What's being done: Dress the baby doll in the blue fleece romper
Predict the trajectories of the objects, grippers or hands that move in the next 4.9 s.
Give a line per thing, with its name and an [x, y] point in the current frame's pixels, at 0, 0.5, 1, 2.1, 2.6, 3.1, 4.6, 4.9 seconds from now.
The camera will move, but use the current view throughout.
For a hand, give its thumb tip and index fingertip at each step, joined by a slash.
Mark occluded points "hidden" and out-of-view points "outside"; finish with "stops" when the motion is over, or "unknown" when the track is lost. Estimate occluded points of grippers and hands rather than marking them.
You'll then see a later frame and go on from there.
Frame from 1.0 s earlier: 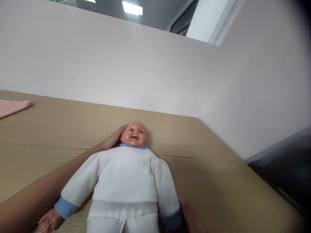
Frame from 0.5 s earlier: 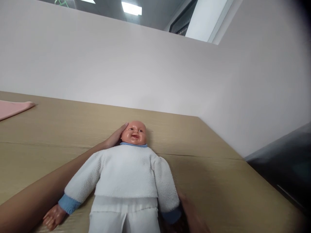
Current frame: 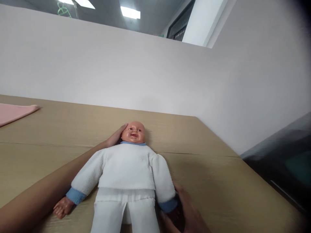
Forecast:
baby doll in white outfit: [127, 179] [121, 196] stops
left hand: [129, 123]/[138, 129] [139, 149]/[138, 149] unknown
right hand: [162, 204]/[168, 178] [189, 209]/[189, 199] unknown

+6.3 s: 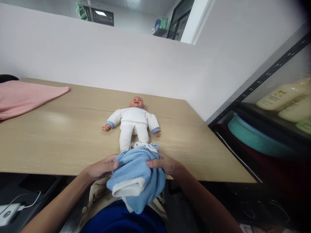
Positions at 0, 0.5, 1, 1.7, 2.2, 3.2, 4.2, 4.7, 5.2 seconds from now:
blue fleece romper: [138, 176] [136, 168] [135, 169] [140, 162] [138, 165] [137, 146] [143, 145] [143, 146] [144, 144]
left hand: [120, 165]/[130, 166] [127, 159]/[122, 171] [126, 157]/[124, 155] [125, 152]/[124, 150] [125, 158]/[125, 151] [123, 144]/[123, 143] [140, 138]/[145, 133] [135, 144]/[138, 141] [136, 140]/[144, 139]
right hand: [144, 166]/[135, 158] [130, 168]/[129, 149] [131, 157]/[132, 158] [135, 154]/[139, 152] [136, 158]/[133, 148] [135, 146]/[132, 136] [148, 140]/[150, 141] [151, 134]/[146, 137] [155, 134]/[148, 137]

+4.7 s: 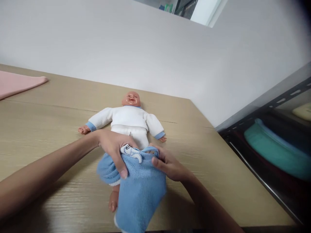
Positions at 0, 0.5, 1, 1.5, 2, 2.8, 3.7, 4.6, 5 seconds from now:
blue fleece romper: [136, 181] [138, 177] [138, 172] [136, 161] [140, 162] [143, 182] [136, 175] [128, 165] [128, 151]
left hand: [121, 182]/[129, 167] [124, 175]/[139, 164] [130, 175]/[135, 168] [133, 159]/[135, 157] [142, 179]/[147, 167] [135, 181]/[140, 166] [136, 175]/[144, 159] unknown
right hand: [151, 160]/[142, 158] [157, 160]/[145, 158] [156, 183]/[141, 174] [157, 174]/[154, 172] [152, 167]/[153, 158] [155, 190]/[156, 177] [148, 185]/[157, 166] [151, 149]/[153, 153] [147, 129]/[148, 132]

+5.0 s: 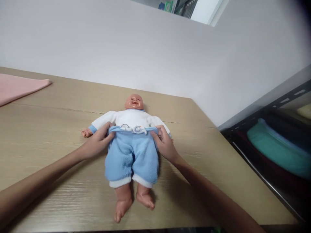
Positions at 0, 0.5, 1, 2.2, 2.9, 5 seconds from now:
blue fleece romper: [132, 153] [133, 144] [133, 146] [133, 147] [134, 149] [136, 147]
left hand: [118, 132]/[116, 133] [123, 122]/[121, 126] [118, 122]/[118, 123] [129, 119]/[128, 118] [120, 126]/[123, 126] [117, 121]/[121, 128]

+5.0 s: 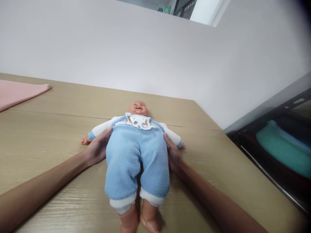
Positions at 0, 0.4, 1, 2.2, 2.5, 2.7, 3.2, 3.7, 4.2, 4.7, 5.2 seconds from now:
blue fleece romper: [138, 155] [137, 156] [138, 158] [141, 160] [143, 161] [143, 160] [143, 159] [141, 162] [139, 159] [136, 158] [135, 159]
left hand: [116, 127]/[120, 134] [115, 129]/[119, 135] [117, 129]/[121, 126] [116, 128]/[116, 131] [117, 131]/[117, 133] [115, 130]/[117, 132] [111, 139]/[114, 137] [108, 135]/[110, 132] [108, 133]/[111, 131] [104, 129]/[108, 127] [110, 118]/[110, 124]
right hand: [162, 132]/[154, 137] [161, 133]/[154, 137] [162, 132]/[158, 136] [128, 114]/[128, 111] [111, 128]/[98, 121] [110, 129]/[101, 126] [125, 118]/[113, 115] [124, 125]/[120, 117] [127, 121]/[126, 123] [123, 117]/[122, 121] [123, 119]/[122, 121]

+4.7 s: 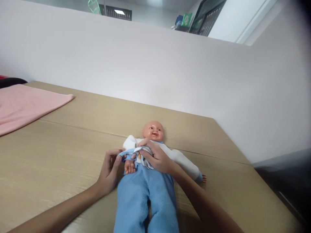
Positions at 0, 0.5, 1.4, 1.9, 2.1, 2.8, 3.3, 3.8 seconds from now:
left hand: [119, 156]/[122, 155] [125, 142]/[123, 145] unknown
right hand: [139, 149]/[137, 151] [138, 146]/[136, 147] [145, 141]/[148, 145] [147, 140]/[146, 141] [147, 141]/[148, 142] [157, 149]/[161, 154] [188, 177]/[189, 163] [194, 167]/[201, 157]

